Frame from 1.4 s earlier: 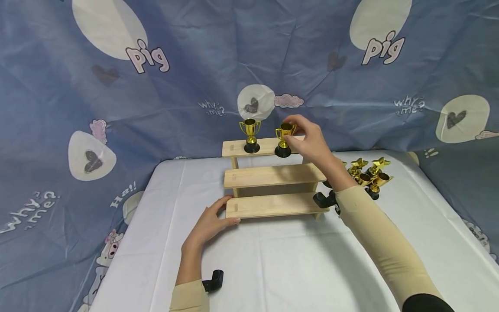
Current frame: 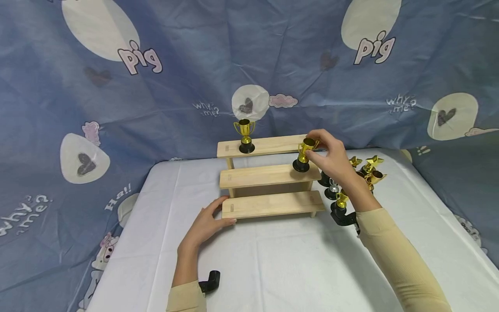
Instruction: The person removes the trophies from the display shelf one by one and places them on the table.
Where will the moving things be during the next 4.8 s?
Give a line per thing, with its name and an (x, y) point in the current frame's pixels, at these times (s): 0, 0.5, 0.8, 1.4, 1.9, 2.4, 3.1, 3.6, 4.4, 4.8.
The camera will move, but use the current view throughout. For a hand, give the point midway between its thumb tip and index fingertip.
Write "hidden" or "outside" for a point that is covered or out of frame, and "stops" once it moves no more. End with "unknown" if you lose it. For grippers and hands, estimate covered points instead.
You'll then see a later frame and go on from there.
small gold cup trophy: (305, 154) (316, 161) (320, 164) (330, 169) (343, 170) (357, 173) (371, 174) (375, 177) (362, 196) (360, 198)
right hand: (301, 144) (312, 150) (316, 153) (326, 159) (338, 161) (353, 163) (368, 164) (372, 168) (358, 186) (357, 189)

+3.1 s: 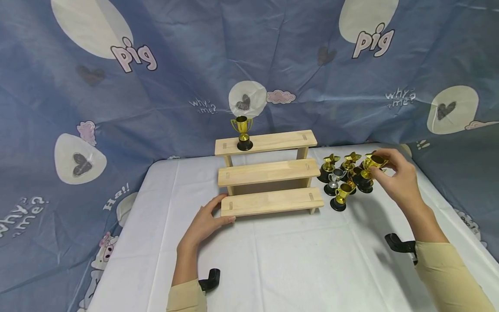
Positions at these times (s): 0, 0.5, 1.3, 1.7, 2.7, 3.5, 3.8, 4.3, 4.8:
small gold cup trophy: (370, 170) (374, 173) (361, 192) (359, 194) stops
right hand: (367, 160) (371, 164) (358, 182) (356, 185) (359, 178) (326, 161) (310, 161) (292, 155) (277, 151)

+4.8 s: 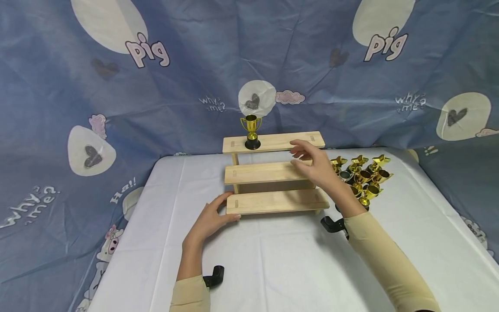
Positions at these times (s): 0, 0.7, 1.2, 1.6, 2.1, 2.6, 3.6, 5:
small gold cup trophy: (252, 133) (252, 133) (252, 133) (252, 133) (252, 133) (251, 133) (259, 139) (280, 150)
right hand: (286, 151) (268, 138) (261, 127) (253, 123) (244, 122) (243, 124) (252, 129) (275, 142)

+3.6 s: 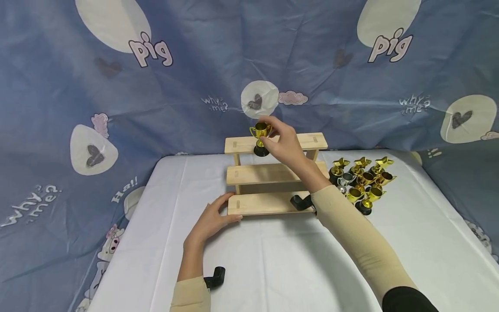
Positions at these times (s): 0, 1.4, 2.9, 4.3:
small gold cup trophy: (261, 140) (282, 151) (307, 162) (345, 164)
right hand: (254, 129) (277, 142) (304, 152) (342, 154)

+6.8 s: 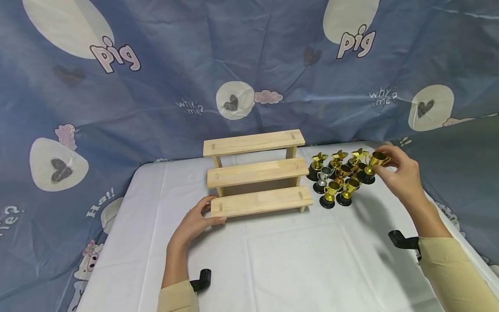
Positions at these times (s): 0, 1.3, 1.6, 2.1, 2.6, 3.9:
small gold cup trophy: (372, 167) (371, 178) (370, 179) (366, 185) stops
right hand: (370, 158) (368, 168) (367, 172) (363, 176) (361, 179) (361, 180)

